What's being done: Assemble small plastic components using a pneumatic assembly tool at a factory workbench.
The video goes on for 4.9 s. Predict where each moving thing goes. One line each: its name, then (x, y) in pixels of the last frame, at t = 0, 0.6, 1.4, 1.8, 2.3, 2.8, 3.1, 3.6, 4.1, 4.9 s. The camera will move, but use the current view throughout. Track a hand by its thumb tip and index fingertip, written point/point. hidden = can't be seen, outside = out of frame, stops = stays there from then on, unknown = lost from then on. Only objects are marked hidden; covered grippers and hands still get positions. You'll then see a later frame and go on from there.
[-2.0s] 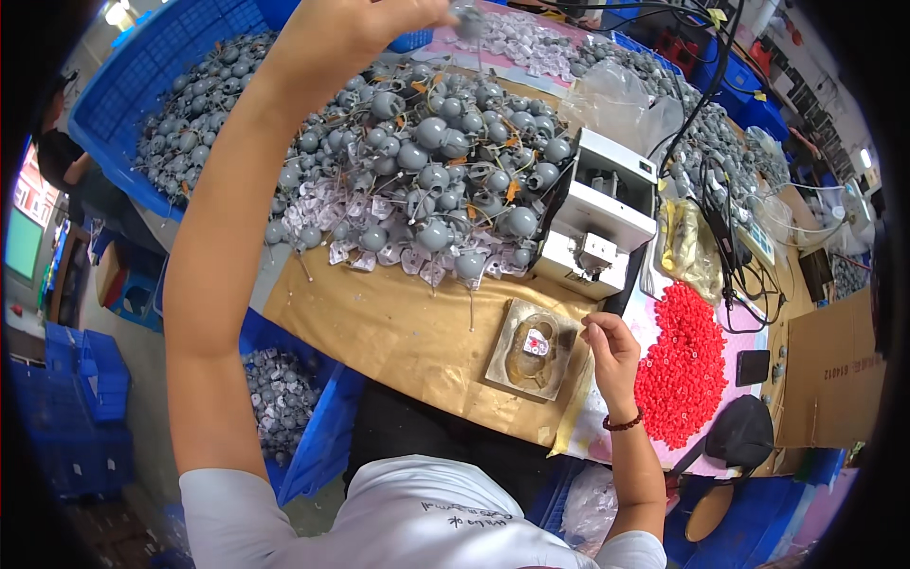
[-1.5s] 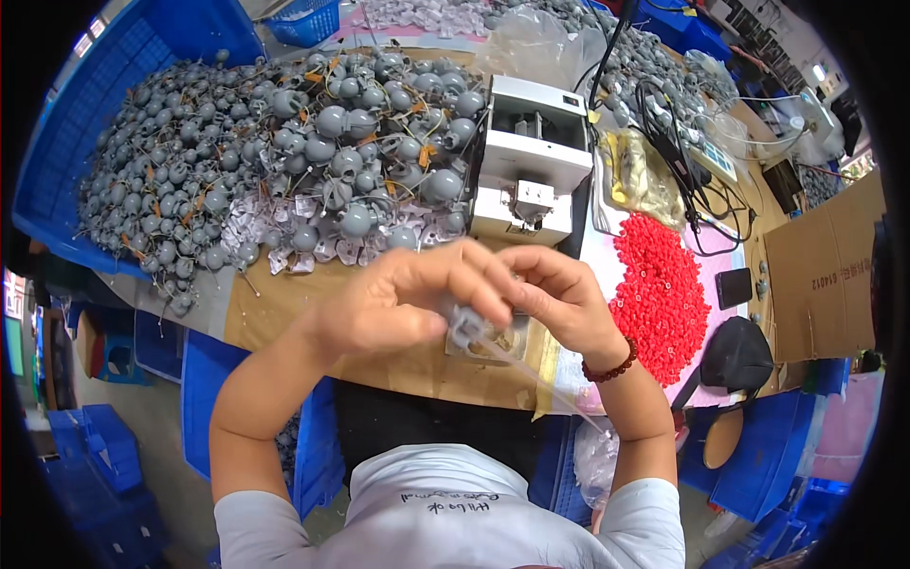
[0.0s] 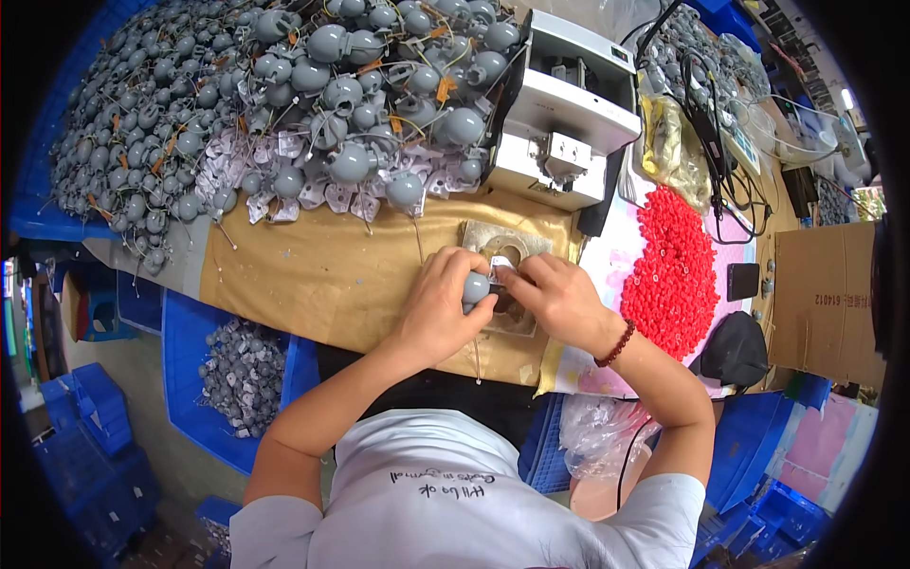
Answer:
black powered screwdriver: (601, 195) (601, 195) (601, 195) (601, 195) (601, 195) (601, 195) (601, 195) (611, 177) (700, 101) (648, 187)
grey round plastic body with cord: (475, 287) (479, 253) (470, 262) (477, 261) (490, 260) (499, 257) (505, 255) (511, 274) stops
left hand: (485, 300)/(479, 271) (489, 269)/(500, 237) (476, 291)/(497, 272) (481, 296)/(498, 272) (478, 292)/(500, 275) (479, 293)/(493, 282) (495, 281)/(507, 254) stops
right hand: (521, 298)/(505, 274) (521, 293)/(504, 281) (525, 308)/(509, 285) (547, 295)/(548, 265) (532, 280)/(531, 241) (510, 272)/(518, 241) (511, 269)/(523, 224) (610, 164)/(632, 152) (616, 99)/(666, 61) (528, 226)/(560, 201)

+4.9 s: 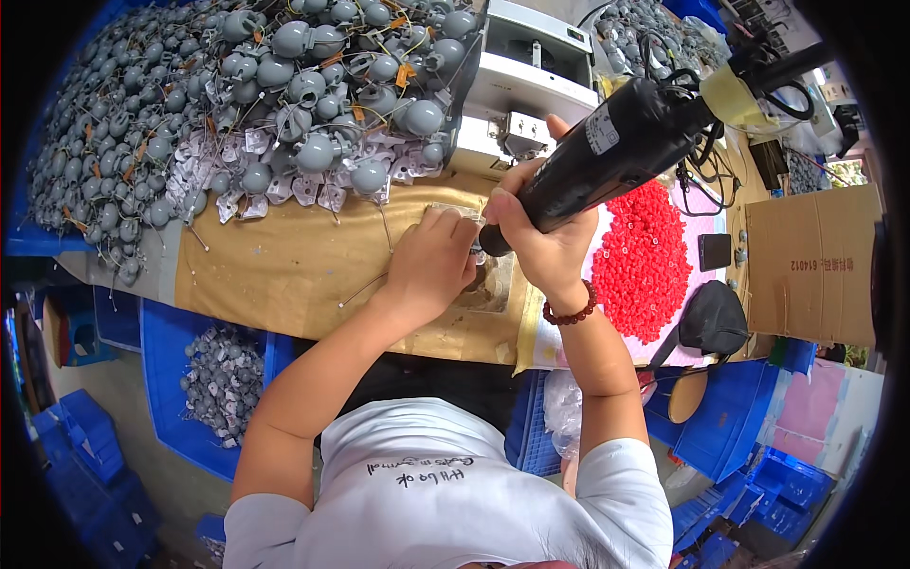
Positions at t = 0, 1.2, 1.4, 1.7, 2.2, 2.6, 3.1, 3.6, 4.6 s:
black powered screwdriver: (604, 154) (602, 228) (598, 222) (636, 146) (573, 164) stops
grey round plastic body with cord: (475, 249) hidden hidden (479, 238) (477, 249) (412, 280) hidden hidden hidden
small white plastic plate: hidden hidden hidden hidden hidden hidden hidden (424, 183) (468, 252)
left hand: (467, 260)/(472, 233) (465, 256)/(470, 236) (468, 255)/(472, 232) (466, 256)/(470, 226) (467, 265)/(470, 245) (400, 303)/(400, 274) (354, 282)/(366, 254) (419, 215)/(432, 196) (474, 266)/(474, 236)
right hand: (489, 198)/(518, 172) (475, 244)/(530, 165) (476, 244)/(513, 169) (596, 153)/(608, 146) (478, 219)/(479, 210) (505, 218)/(493, 218) (598, 258)/(592, 251) (602, 255)/(597, 247) (482, 263)/(490, 257)

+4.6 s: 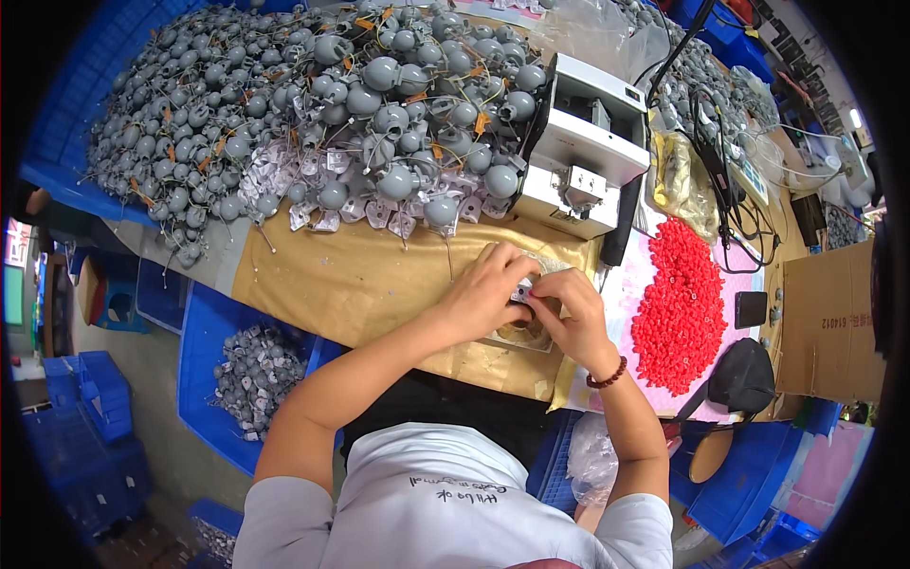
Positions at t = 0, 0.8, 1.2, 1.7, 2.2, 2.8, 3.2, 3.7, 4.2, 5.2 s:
grey round plastic body with cord: hidden (332, 103) (502, 278) (480, 349) (502, 330) (475, 283) (479, 283) (477, 282) (482, 280) (530, 292)
left hand: (527, 304)/(531, 277) (376, 134)/(346, 72) (495, 317)/(530, 250) (489, 353)/(500, 349) (492, 347)/(510, 341) (500, 315)/(524, 292) (505, 312)/(525, 292) (500, 313)/(522, 294) (503, 315)/(517, 297) (517, 301)/(531, 275)
right hand: (534, 302)/(542, 298) (539, 302)/(548, 275) (535, 307)/(540, 245) (541, 321)/(535, 308) (540, 309)/(528, 292) (574, 311)/(563, 290) (575, 323)/(574, 300) (575, 289)/(573, 265) (535, 292)/(544, 283) (631, 197)/(653, 186)

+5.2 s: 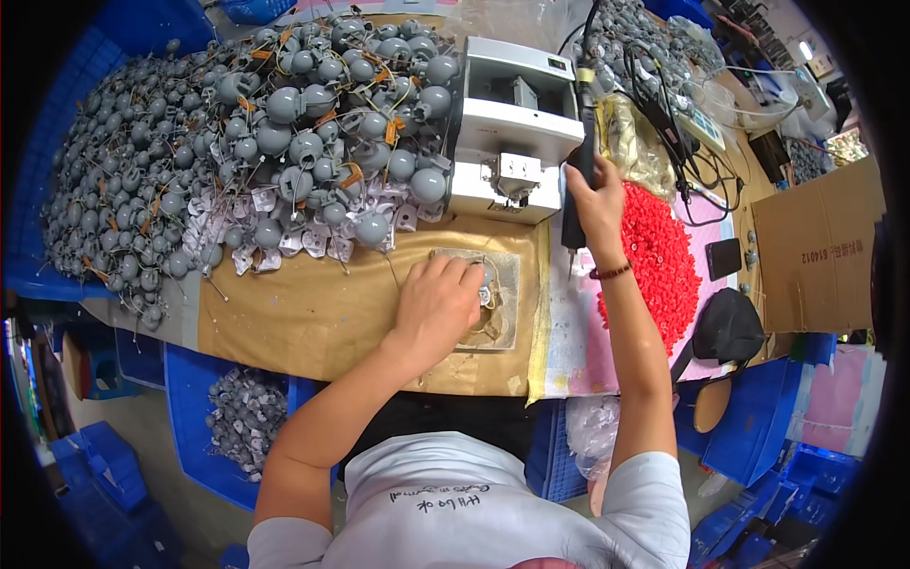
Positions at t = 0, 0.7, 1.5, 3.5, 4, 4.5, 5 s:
black powered screwdriver: (579, 185) (578, 87) (595, 211) (570, 194) stops
small white plastic plate: hidden hidden hidden hidden hidden (307, 303) (479, 309)
left hand: (471, 303)/(479, 274) (475, 302)/(478, 275) (475, 302)/(473, 279) (287, 395)/(287, 381) (348, 263)/(333, 248) (310, 308)/(306, 296) (473, 323)/(474, 301)
right hand: (572, 170)/(596, 154) (520, 111)/(547, 70) (492, 256)/(530, 176) (566, 261)/(557, 259) (643, 251)/(640, 244) (612, 266)/(609, 262) (619, 256)/(613, 248)

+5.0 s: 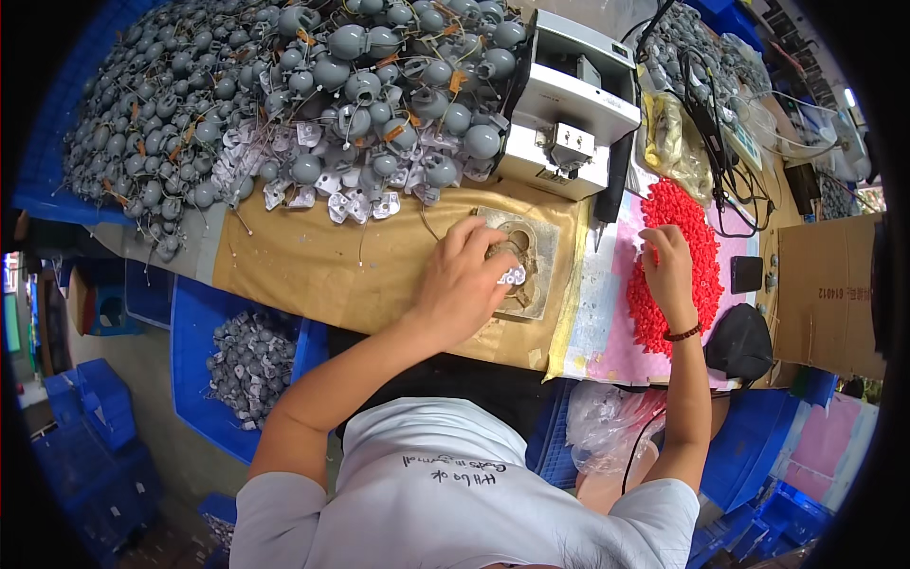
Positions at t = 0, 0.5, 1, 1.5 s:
grey round plastic body with cord: (441, 171) (441, 171) (424, 153) (436, 187)
small white plastic plate: (512, 275) (510, 255) stops
left hand: (503, 288)/(509, 265) (446, 219)/(455, 181) (435, 177)/(428, 132) (440, 221)/(446, 149)
right hand: (651, 248)/(646, 239) (524, 265)/(530, 257) (513, 270)/(518, 254) (529, 243)/(540, 205)

